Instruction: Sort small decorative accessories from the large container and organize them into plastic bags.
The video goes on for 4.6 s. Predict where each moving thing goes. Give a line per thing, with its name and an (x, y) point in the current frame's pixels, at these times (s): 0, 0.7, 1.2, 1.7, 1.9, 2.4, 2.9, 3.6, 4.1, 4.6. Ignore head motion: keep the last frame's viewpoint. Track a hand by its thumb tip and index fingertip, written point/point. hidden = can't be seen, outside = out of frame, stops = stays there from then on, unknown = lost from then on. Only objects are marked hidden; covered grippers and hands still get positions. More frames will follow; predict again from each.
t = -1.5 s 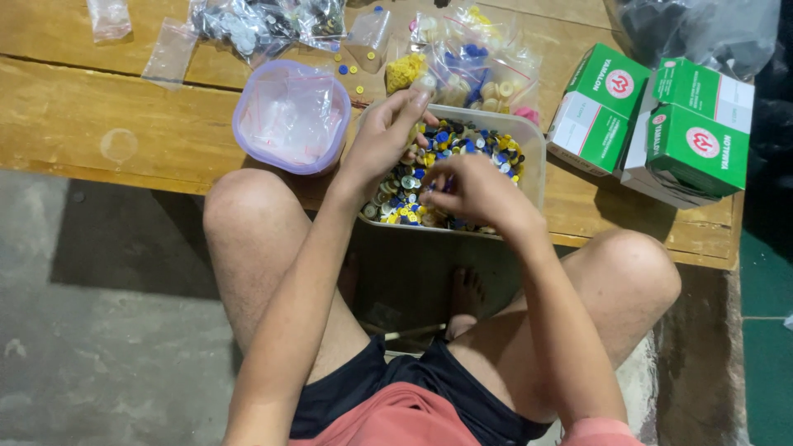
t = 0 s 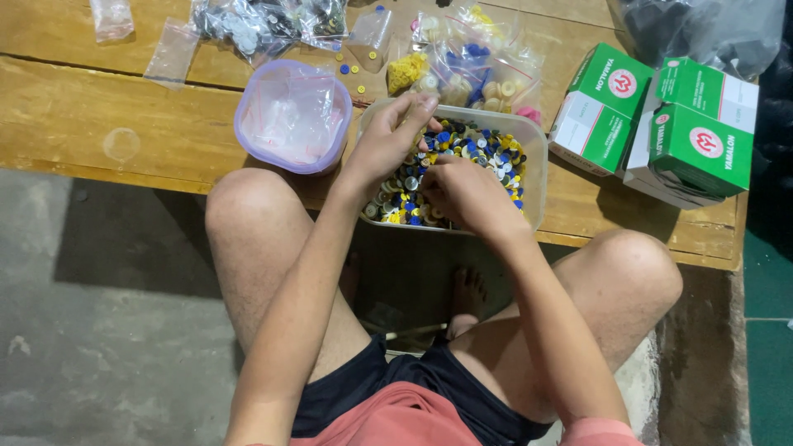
handful of yellow buttons: hidden (429, 138) (422, 132) (413, 126) (415, 125) (417, 128) (417, 129) (411, 124) (405, 123) (404, 122)
left hand: (433, 99)/(435, 101) (441, 96)/(455, 110) (448, 109)/(454, 111) (419, 84)/(441, 89) (421, 86)/(443, 92) (428, 87)/(439, 94) (428, 89)/(439, 96) (449, 135)/(445, 90) (439, 129)/(439, 86) (440, 122)/(435, 92)
right hand: (429, 194)/(425, 192) (473, 109)/(480, 104) (463, 115)/(454, 108) (411, 219)/(423, 197) (411, 221)/(420, 202) (422, 219)/(422, 214) (422, 190)/(417, 186) (457, 125)/(452, 121) (450, 137)/(457, 135) (431, 208)/(422, 204)

